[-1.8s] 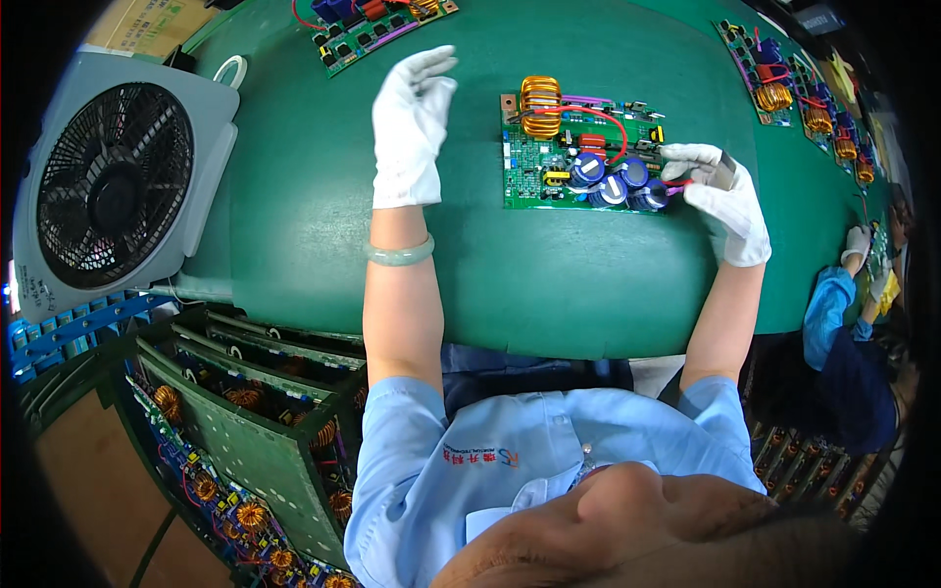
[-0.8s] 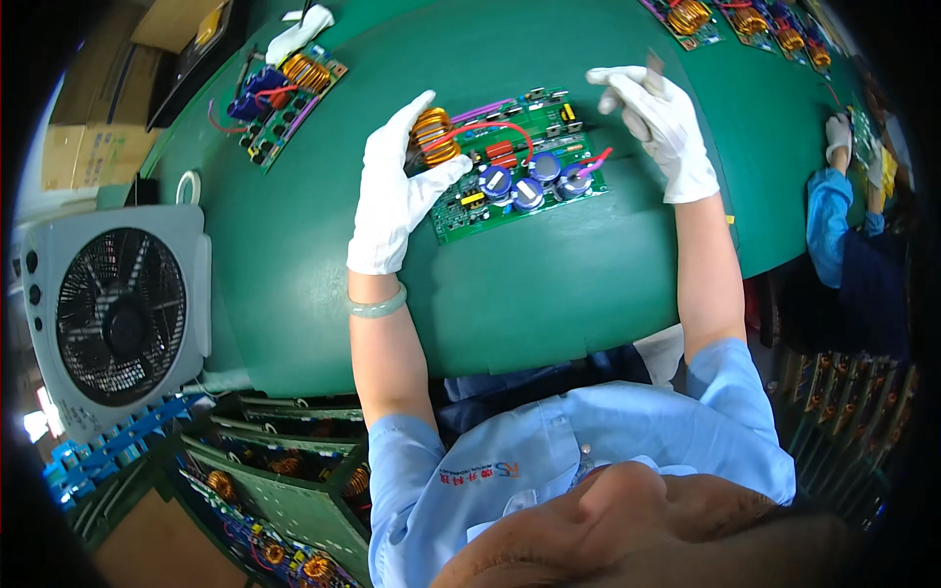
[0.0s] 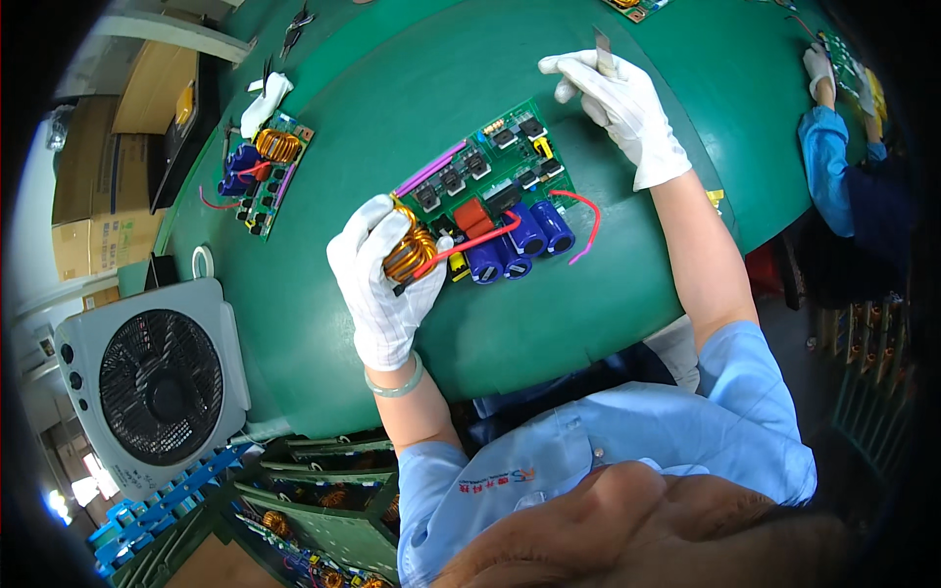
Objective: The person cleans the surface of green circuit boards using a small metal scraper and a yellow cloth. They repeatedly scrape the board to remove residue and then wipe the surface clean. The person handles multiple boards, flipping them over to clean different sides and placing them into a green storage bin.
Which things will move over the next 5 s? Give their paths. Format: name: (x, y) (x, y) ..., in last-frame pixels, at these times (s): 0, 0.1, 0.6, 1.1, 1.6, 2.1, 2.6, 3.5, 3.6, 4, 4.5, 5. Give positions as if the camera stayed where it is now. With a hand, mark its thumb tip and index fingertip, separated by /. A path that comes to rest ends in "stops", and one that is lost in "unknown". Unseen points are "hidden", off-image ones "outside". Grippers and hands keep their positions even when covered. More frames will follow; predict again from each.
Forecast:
green circuit board with copper coil and blue capacitors: (482, 198) (483, 199) (480, 201) (510, 239) (563, 293) (564, 293) (566, 294) (559, 285) (546, 288) (539, 300) (537, 300) (531, 296)
small metal scraper blade: (603, 53) (603, 53) (595, 57) (594, 59) (514, 218) (513, 216) (522, 199) (523, 212) (523, 214) (524, 220) (548, 199) (538, 188)
left hand: (451, 238)/(407, 221) (450, 239)/(408, 224) (449, 245)/(408, 225) (471, 250)/(436, 204) (523, 280)/(491, 226) (526, 278)/(492, 226) (525, 278)/(492, 229) (516, 274)/(488, 226) (503, 274)/(478, 229) (493, 284)/(469, 236) (485, 286)/(464, 238) (482, 291)/(459, 238)
right hand: (566, 63)/(549, 65) (564, 64)/(548, 66) (556, 71)/(543, 73) (557, 76)/(542, 78) (539, 231)/(545, 209) (525, 239)/(545, 211) (544, 213)/(554, 196) (566, 229)/(588, 196) (557, 230)/(580, 199) (545, 233)/(569, 208) (573, 230)/(580, 209) (561, 216)/(583, 188)

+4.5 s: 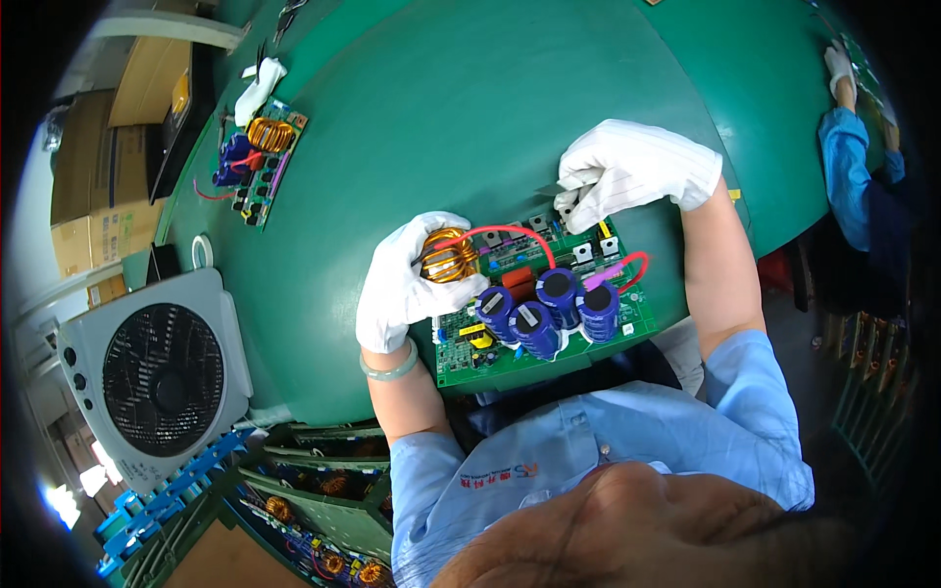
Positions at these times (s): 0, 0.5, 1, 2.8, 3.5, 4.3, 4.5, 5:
green circuit board with copper coil and blue capacitors: (535, 298) (530, 293) (533, 291) (539, 296) (509, 278) (506, 282) (509, 278) (435, 170)
small metal scraper blade: (550, 191) (541, 178) (540, 182) hidden (523, 193) (563, 121) (573, 104) (594, 66)
left hand: (483, 281)/(460, 230) (479, 287)/(456, 230) (476, 289)/(455, 235) (487, 286)/(463, 237) (466, 259)/(450, 217) (464, 261)/(451, 217) (465, 259)/(453, 218) (403, 191)/(357, 187)
right hand: (575, 226)/(584, 203) (564, 209)/(588, 178) (561, 203)/(589, 181) (559, 234)/(578, 213) (562, 232)/(560, 207) (576, 248)/(546, 216) (595, 237)/(552, 202) (547, 94)/(541, 72)

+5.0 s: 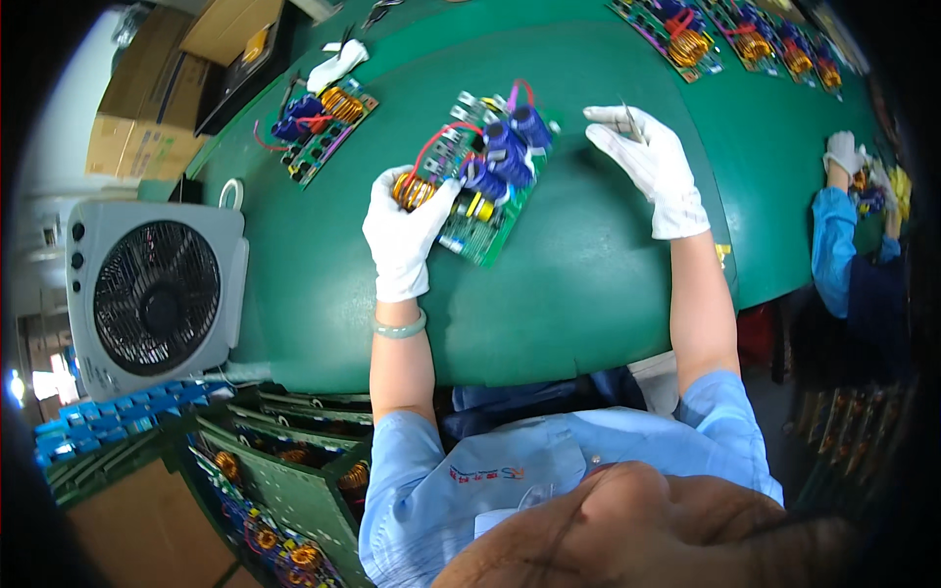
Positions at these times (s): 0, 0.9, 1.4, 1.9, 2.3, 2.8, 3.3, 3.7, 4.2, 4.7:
green circuit board with copper coil and blue capacitors: (482, 176) (519, 172) (532, 188) (533, 191) (533, 200) (539, 199) (536, 204) (543, 222) (541, 215) (532, 210)
left hand: (451, 186)/(410, 172) (466, 182)/(412, 141) (509, 243)/(438, 139) (519, 226)/(444, 123) (522, 243)/(446, 139) (541, 212)/(473, 130) (513, 228)/(475, 142) (511, 236)/(482, 153) (491, 187)/(482, 147) (502, 209)/(474, 142)
right hand: (590, 136)/(589, 118) (574, 228)/(558, 167) (612, 225)/(580, 175) (614, 230)/(579, 177) (620, 233)/(577, 180) (618, 228)/(576, 179) (611, 231)/(569, 169) (622, 247)/(578, 167) (622, 223)/(579, 146) (607, 216)/(571, 143)

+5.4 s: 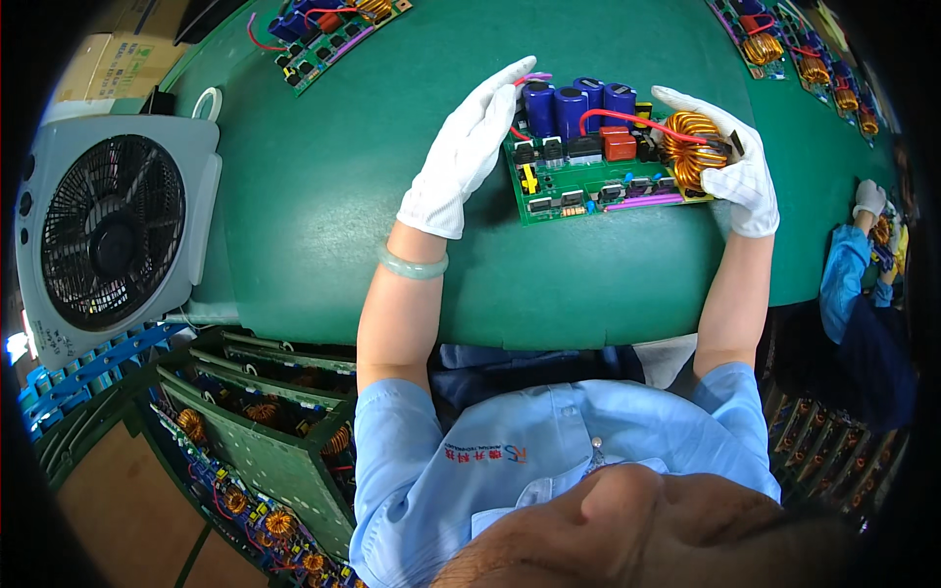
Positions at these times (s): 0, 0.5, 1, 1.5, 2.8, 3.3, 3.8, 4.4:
green circuit board with copper coil and blue capacitors: (603, 156) (610, 142) (615, 145) (626, 145) (625, 148) (630, 147) (603, 161) (591, 156)
left hand: (511, 86)/(526, 63) (476, 82)/(487, 73) (506, 110)/(496, 67) (575, 191)/(561, 63) (614, 173)/(589, 59) (636, 178)/(605, 57) (420, 66)/(416, 46) (438, 91)/(445, 84)
right hand: (704, 179)/(668, 95) (711, 172)/(679, 91) (705, 170)/(677, 95) (687, 168)/(663, 100) (669, 168)/(654, 107) (660, 178)/(641, 106) (661, 180)/(642, 113) (671, 192)/(647, 120)

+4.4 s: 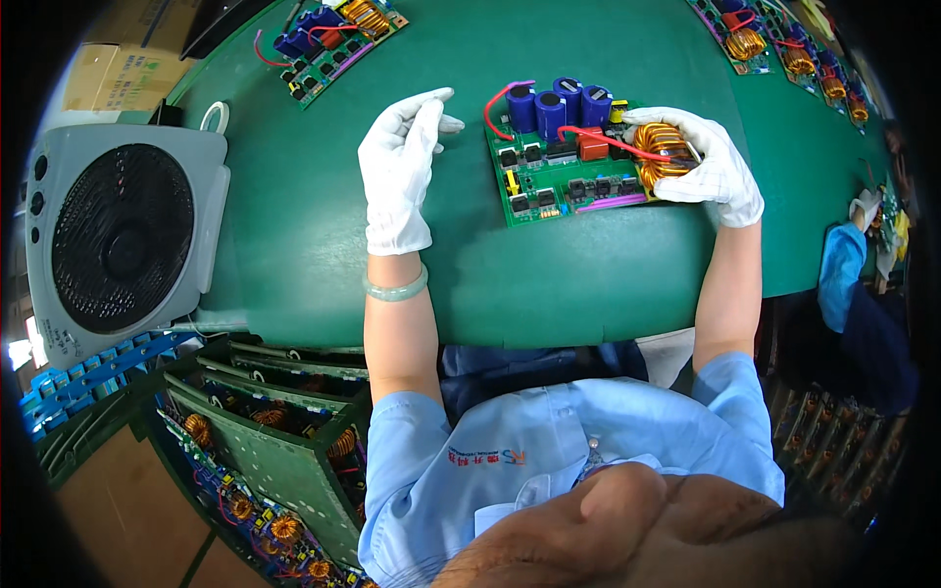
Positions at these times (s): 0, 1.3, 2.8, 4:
green circuit board with copper coil and blue capacitors: (578, 157) (582, 154) (516, 173) (463, 190)
left hand: (434, 103)/(441, 96) (511, 143)/(504, 134) (469, 221)/(481, 185) (405, 225)/(443, 189)
right hand: (657, 187)/(631, 121) (683, 168)/(657, 112) (649, 85)/(656, 80) (644, 88)/(647, 77)

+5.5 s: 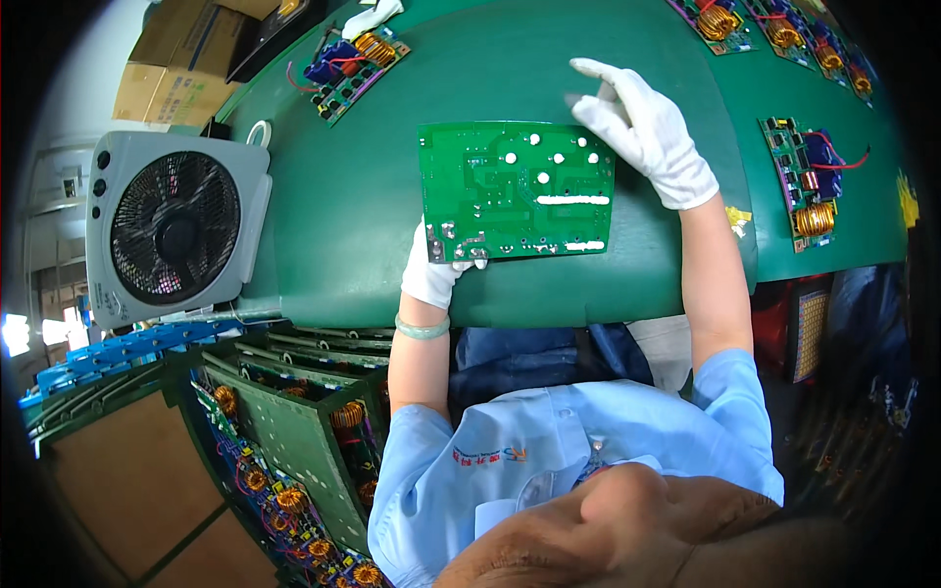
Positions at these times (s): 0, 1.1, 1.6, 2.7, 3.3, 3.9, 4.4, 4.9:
small metal scraper blade: (575, 101) (546, 145) (545, 142) (545, 140) (544, 130) (660, 151) hidden hidden
left hand: (445, 202)/(472, 198) (448, 202)/(469, 192) (449, 201)/(469, 190) (449, 203)/(468, 191) (442, 205)/(467, 198) (443, 195)/(468, 188) (448, 186)/(486, 182) (448, 185)/(486, 182)
right hand: (585, 110)/(585, 72) (564, 163)/(569, 131) (564, 158)/(565, 128) (566, 155)/(564, 124) (565, 146)/(568, 117) (668, 175)/(669, 158) (745, 213)/(751, 230) (737, 217)/(745, 234)

